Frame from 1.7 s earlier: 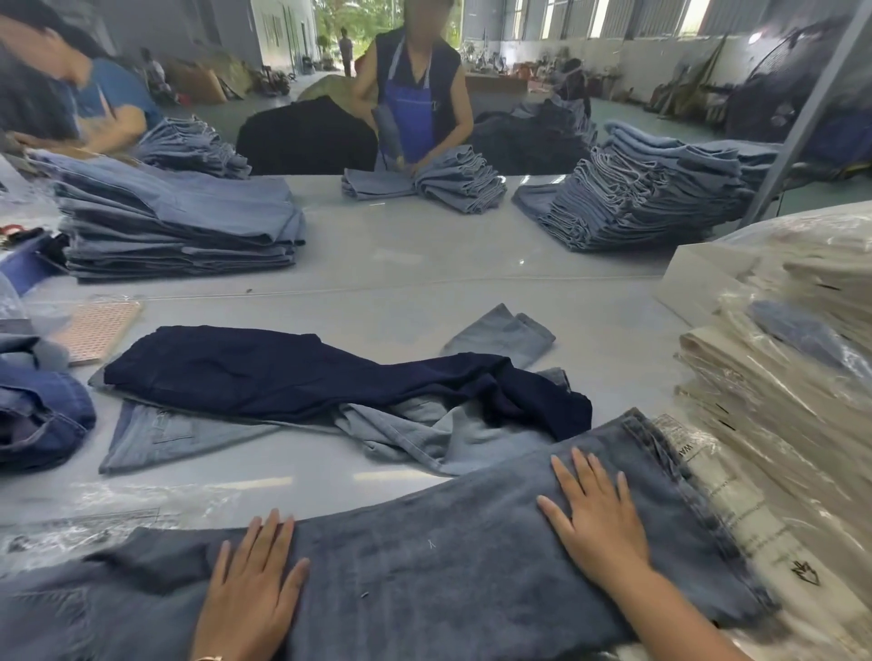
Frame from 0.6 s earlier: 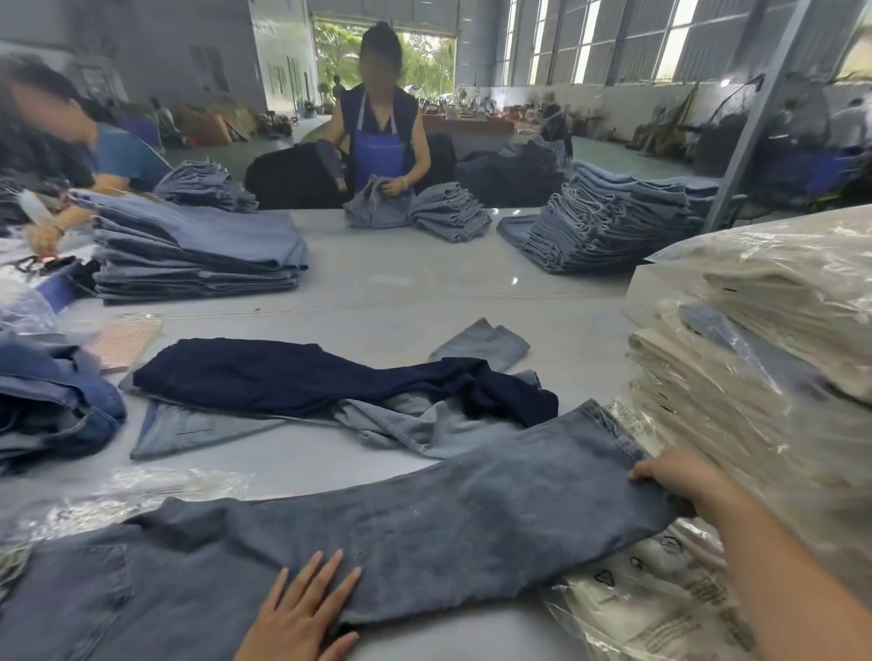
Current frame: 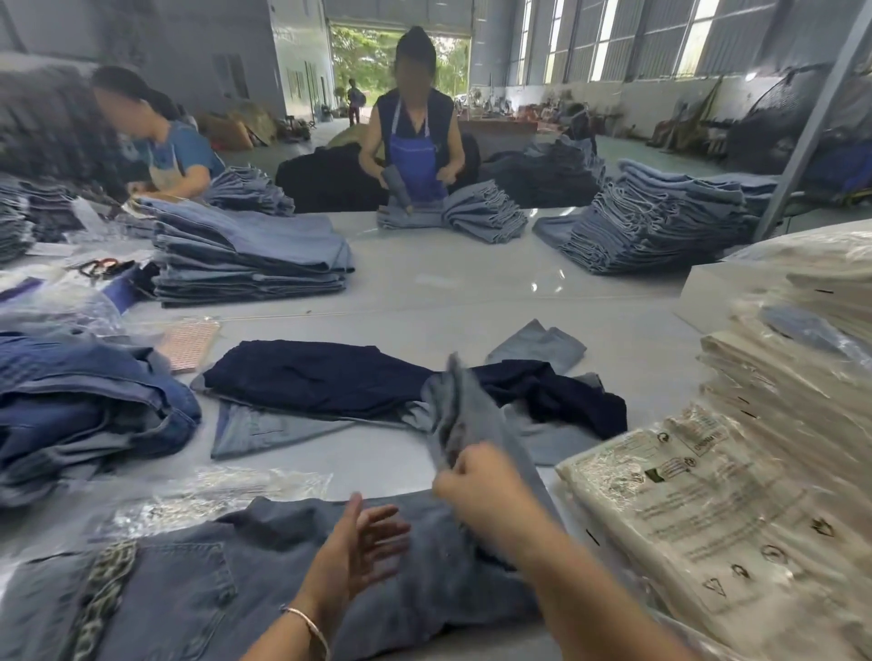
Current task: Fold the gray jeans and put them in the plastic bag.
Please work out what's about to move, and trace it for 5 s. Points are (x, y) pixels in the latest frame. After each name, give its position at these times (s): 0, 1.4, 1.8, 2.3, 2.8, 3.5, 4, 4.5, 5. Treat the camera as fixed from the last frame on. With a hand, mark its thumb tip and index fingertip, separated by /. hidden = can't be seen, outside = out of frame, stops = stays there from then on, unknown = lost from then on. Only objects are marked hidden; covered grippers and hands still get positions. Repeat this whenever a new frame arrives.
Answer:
gray jeans: (388, 579) (352, 544) (320, 572) (320, 572) (289, 581) (302, 586) (375, 545) (458, 537) (467, 551)
left hand: (367, 495)/(404, 515) (288, 549)/(287, 531) (319, 583)/(313, 521) (131, 620)/(116, 607) (58, 651)/outside (82, 550)/(52, 562) (432, 562)/(424, 521) (333, 514)/(319, 499) (385, 515)/(365, 528)
right hand: (432, 480)/(450, 491) (426, 557)/(435, 527) (428, 572)/(432, 524) outside outside/(275, 656) (314, 644)/(287, 597) (376, 505)/(380, 507) (516, 517)/(511, 488) (548, 540)/(547, 505)

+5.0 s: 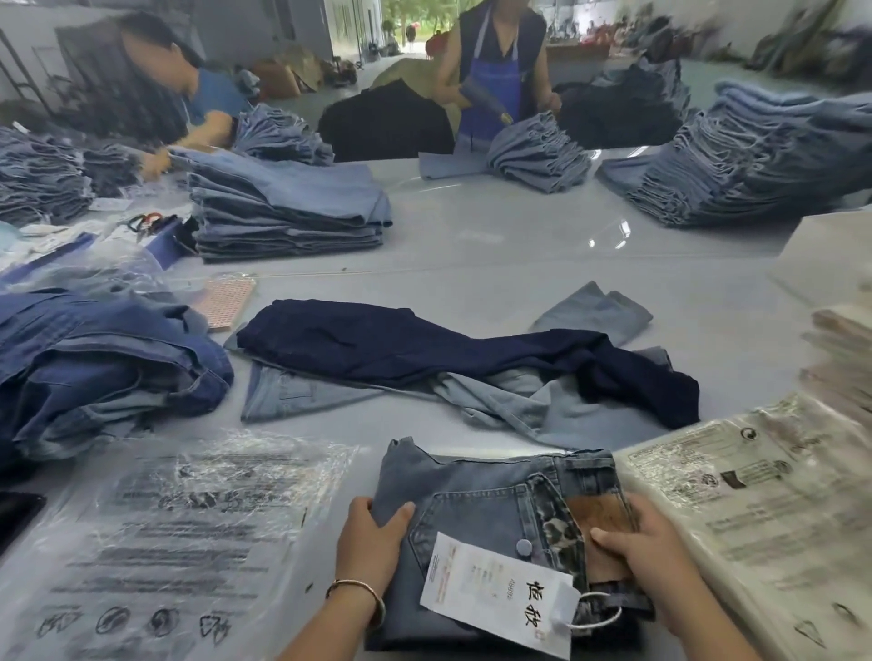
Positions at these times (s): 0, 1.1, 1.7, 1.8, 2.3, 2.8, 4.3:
gray jeans: (497, 545) (498, 562) (498, 562) (498, 562) (498, 562) (498, 562) (484, 597)
clear plastic bag: (184, 552) (137, 617) (111, 649) (106, 646) (119, 644) (116, 640) (138, 599)
left hand: (409, 499)/(387, 511) outside outside outside outside (283, 590)/(263, 589) (331, 572)/(296, 589)
right hand: (592, 545)/(594, 504) (475, 539)/(484, 483) (471, 569)/(491, 510) (476, 576)/(497, 517) (478, 578)/(502, 519) (475, 617)/(500, 545) (486, 635)/(493, 519)

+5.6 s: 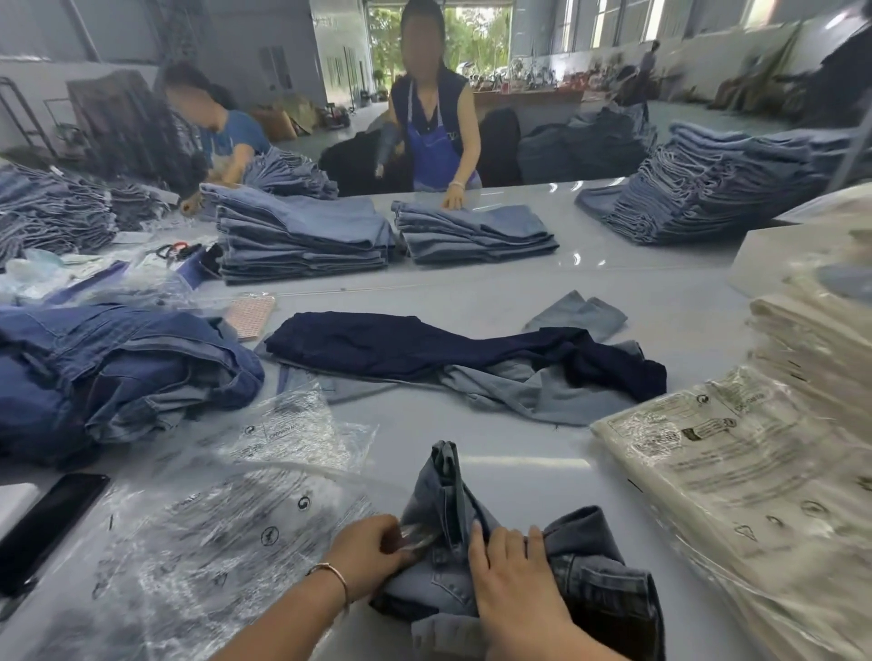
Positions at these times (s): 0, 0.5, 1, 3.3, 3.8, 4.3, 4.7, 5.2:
gray jeans: (525, 566) (529, 543) (435, 537) hidden hidden (460, 503) (461, 509) (455, 519)
clear plastic bag: (238, 538) (272, 593) (291, 618) (532, 462) (468, 486) (463, 519) (463, 546) (452, 543)
left hand: (416, 550)/(397, 549) (324, 526)/(323, 537) (355, 542)/(349, 556) (431, 564)/(452, 521) (379, 575)/(368, 584) (341, 618)/(372, 537) (339, 629)/(331, 641) (309, 642)/(310, 654)
right hand: (493, 558)/(489, 508) (516, 536)/(502, 498) (431, 554)/(417, 495) unknown

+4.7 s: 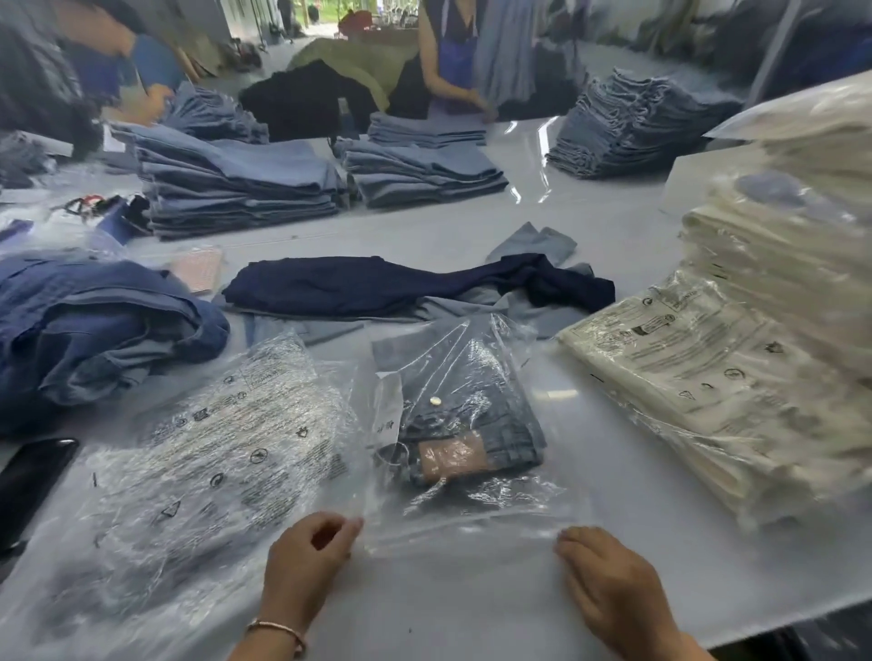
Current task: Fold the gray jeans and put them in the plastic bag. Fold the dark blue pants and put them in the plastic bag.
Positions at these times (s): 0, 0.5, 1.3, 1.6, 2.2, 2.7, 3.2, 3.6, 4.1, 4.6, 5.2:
gray jeans: (456, 409) (453, 416) (461, 413) (459, 410) (453, 420) (454, 425) (486, 397) (695, 337) (727, 363) (644, 335) (644, 335)
clear plastic bag: (463, 436) (457, 433) (476, 431) (476, 432) (456, 446) (451, 458) (481, 420) (669, 348) (717, 368) (640, 334) (640, 334)
dark blue pants: (416, 286) (416, 286) (416, 286) (416, 286) (416, 286) (416, 286) (416, 286) (416, 286) (416, 286) (416, 286) (369, 254)
left hand: (360, 522)/(355, 531) (334, 537)/(337, 545) (363, 553)/(360, 556) (363, 548)/(358, 553) (306, 558)/(297, 558) (344, 572)/(328, 547) (497, 423)/(490, 425) (721, 372)/(704, 374) (579, 395)/(588, 393) (347, 336)/(359, 330) (306, 291)/(315, 300)
right hand: (570, 536)/(561, 541) (591, 520)/(606, 534) (362, 536)/(377, 547) (377, 528)/(383, 551) (581, 526)/(585, 543) (588, 500)/(607, 505) (567, 400)/(560, 372) (825, 323)/(867, 274) (677, 348)/(669, 343) (406, 299)/(401, 268) (360, 204)/(369, 219)

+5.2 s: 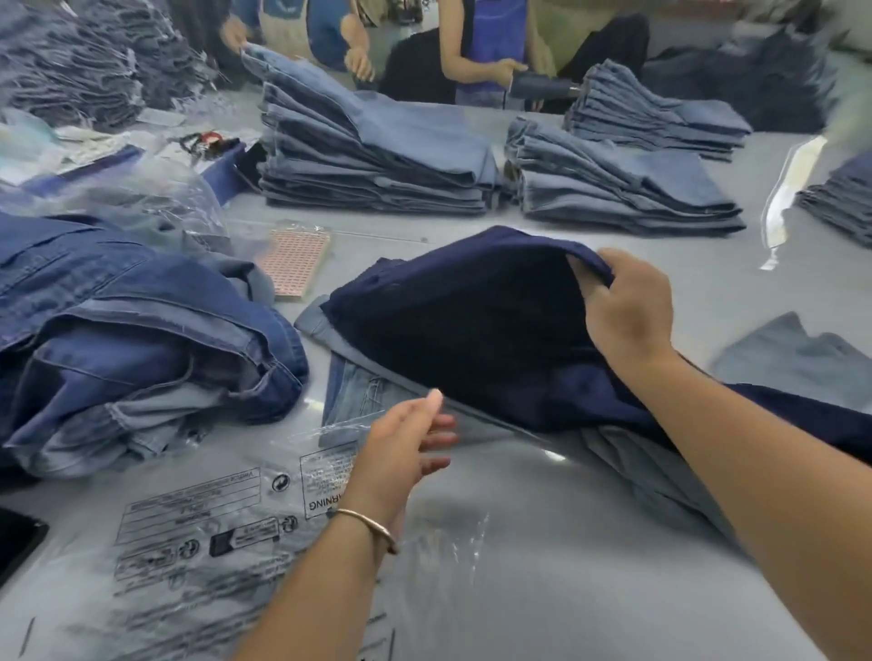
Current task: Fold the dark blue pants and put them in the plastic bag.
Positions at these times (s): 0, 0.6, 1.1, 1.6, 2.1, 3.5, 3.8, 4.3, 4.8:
dark blue pants: (559, 341) outside outside outside outside outside outside outside outside
left hand: (440, 393)/(447, 403) (569, 528)/(549, 458) unknown

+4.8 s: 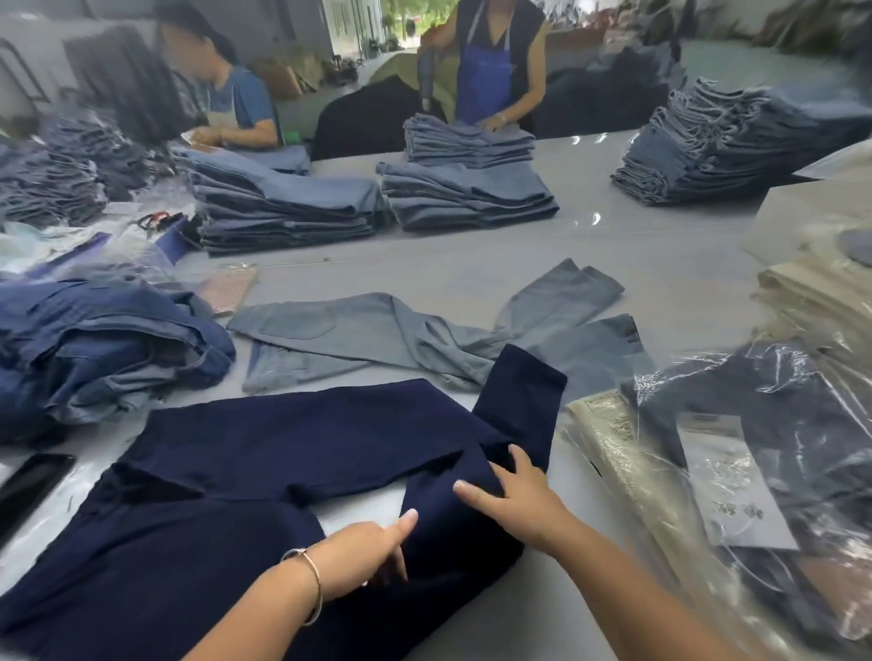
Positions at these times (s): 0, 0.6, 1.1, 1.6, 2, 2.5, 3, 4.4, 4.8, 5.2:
dark blue pants: (293, 504) (306, 486) (321, 480) (341, 481) (346, 451) (383, 518) (447, 580) (430, 524) (465, 518) (462, 534)
left hand: (420, 514)/(404, 586) (457, 489)/(464, 389) (461, 441)/(459, 413) (475, 448)/(454, 450) (532, 410)/(508, 412) (595, 430)/(559, 450) (573, 372)/(634, 328) (431, 539)/(431, 552) (433, 477)/(441, 482) (473, 560)/(448, 501)
right hand: (452, 481)/(466, 464) (487, 434)/(467, 455) (591, 336)/(582, 315) (528, 432)/(545, 434) (566, 439)/(575, 416) (613, 424)/(569, 433) (809, 457)/(808, 464) (854, 443)/(851, 441) outside (775, 475)/(793, 439)

